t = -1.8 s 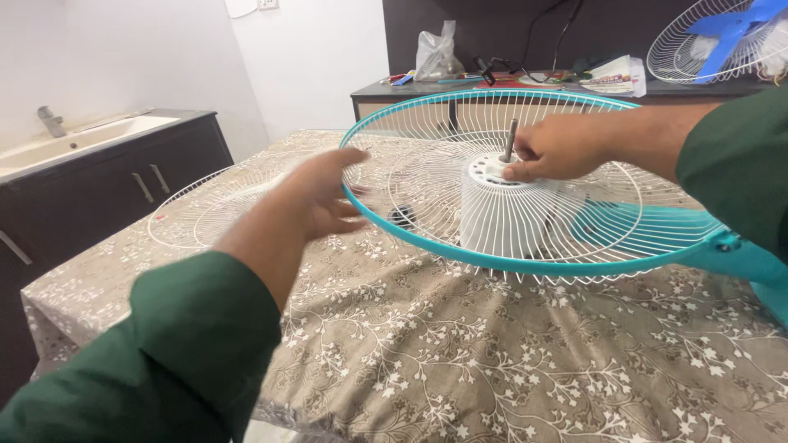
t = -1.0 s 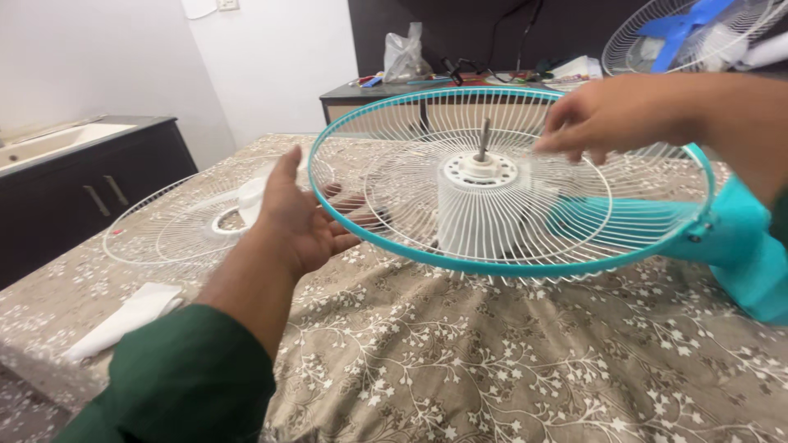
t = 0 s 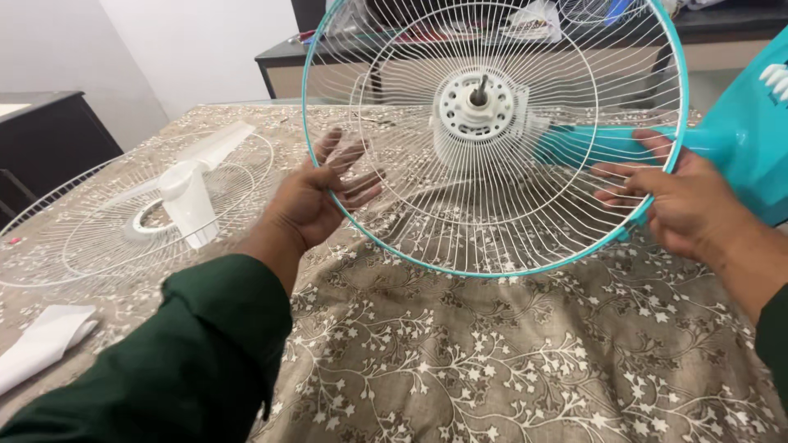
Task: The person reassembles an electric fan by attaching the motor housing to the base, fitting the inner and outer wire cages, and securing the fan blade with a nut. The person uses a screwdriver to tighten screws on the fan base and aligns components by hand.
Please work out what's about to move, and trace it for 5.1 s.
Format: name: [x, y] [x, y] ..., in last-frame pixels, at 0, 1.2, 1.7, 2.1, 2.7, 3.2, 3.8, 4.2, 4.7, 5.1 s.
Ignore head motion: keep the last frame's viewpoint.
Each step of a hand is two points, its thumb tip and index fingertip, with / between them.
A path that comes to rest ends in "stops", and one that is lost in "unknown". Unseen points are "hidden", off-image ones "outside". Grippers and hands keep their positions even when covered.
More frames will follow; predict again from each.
teal-rimmed wire fan cage with motor head: [478, 108] [467, 117] [470, 114] [467, 122] [470, 119] [481, 119] stops
translucent white fan blade: [182, 180] [182, 180] [182, 180] [182, 180] [182, 180] [182, 180] [173, 179] [170, 177] outside [499, 81]
black round blade nut: [319, 201] [319, 201] hidden hidden hidden [317, 205] [305, 222] stops
white plastic cage lock nut: [478, 102] [473, 115] [475, 111] [473, 118] [474, 116] [473, 118] [473, 118] [473, 118] [473, 118] hidden
left hand: [342, 183]/[339, 128] [341, 184]/[347, 157] [339, 165]/[346, 159] [329, 162]/[354, 158] [292, 146]/[324, 161] [332, 220]/[321, 210] [207, 206]/[181, 211] [210, 206]/[182, 211] [229, 160]/[126, 87] [403, 234]/[390, 123]
right hand: [627, 183]/[630, 137] [476, 142]/[490, 109] [476, 135]/[489, 92] [473, 144]/[479, 102] [464, 148]/[505, 109] [451, 319]/[458, 285] [455, 316]/[463, 285] [457, 317]/[466, 290] [459, 296]/[471, 255] [548, 164]/[572, 61]

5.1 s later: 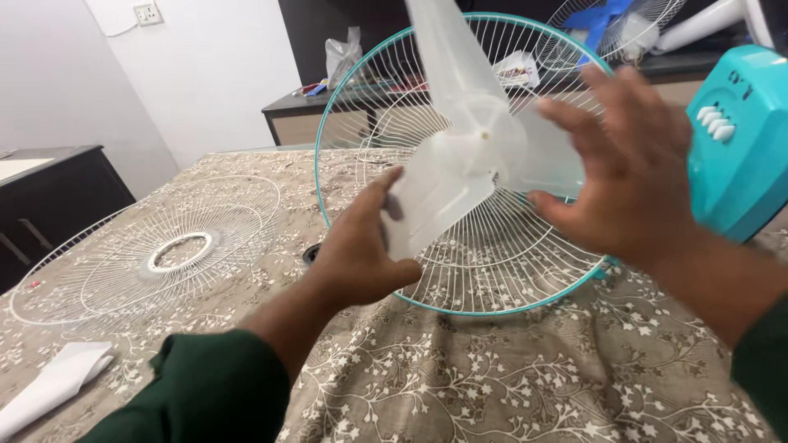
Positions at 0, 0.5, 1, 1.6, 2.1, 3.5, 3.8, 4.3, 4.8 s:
translucent white fan blade: [483, 135] [481, 138] [474, 150] stops
black round blade nut: [313, 255] [313, 255] [313, 255] [313, 255] [352, 260] [309, 233] [453, 227] [516, 132] [487, 134]
left hand: [408, 267]/[394, 168] [369, 204]/[325, 158] [369, 222]/[318, 180] [322, 249]/[319, 231] [333, 285]/[327, 281] [316, 225]/[321, 237] [460, 231]/[453, 240] [484, 179]/[441, 127] [475, 207]/[448, 135]
right hand: [537, 201]/[547, 115] [504, 198]/[483, 124] [492, 213]/[481, 136] outside/[439, 429] outside/[432, 415] [430, 370]/[425, 324] [463, 257]/[469, 206] [538, 131]/[528, 123] [498, 131]/[496, 115]

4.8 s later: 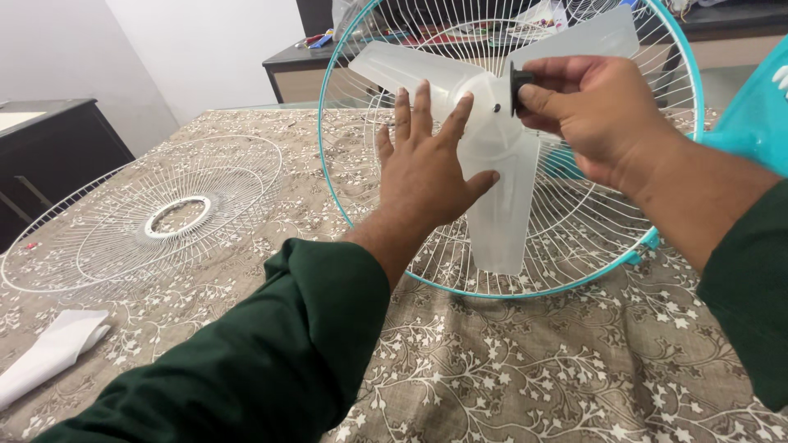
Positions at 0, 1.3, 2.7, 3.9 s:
black round blade nut: [520, 90] [493, 107] stops
left hand: [491, 179]/[464, 94] [468, 115]/[476, 129] stops
right hand: [524, 90]/[522, 71] [509, 112]/[490, 74] [488, 132]/[504, 78] [508, 121]/[475, 100]

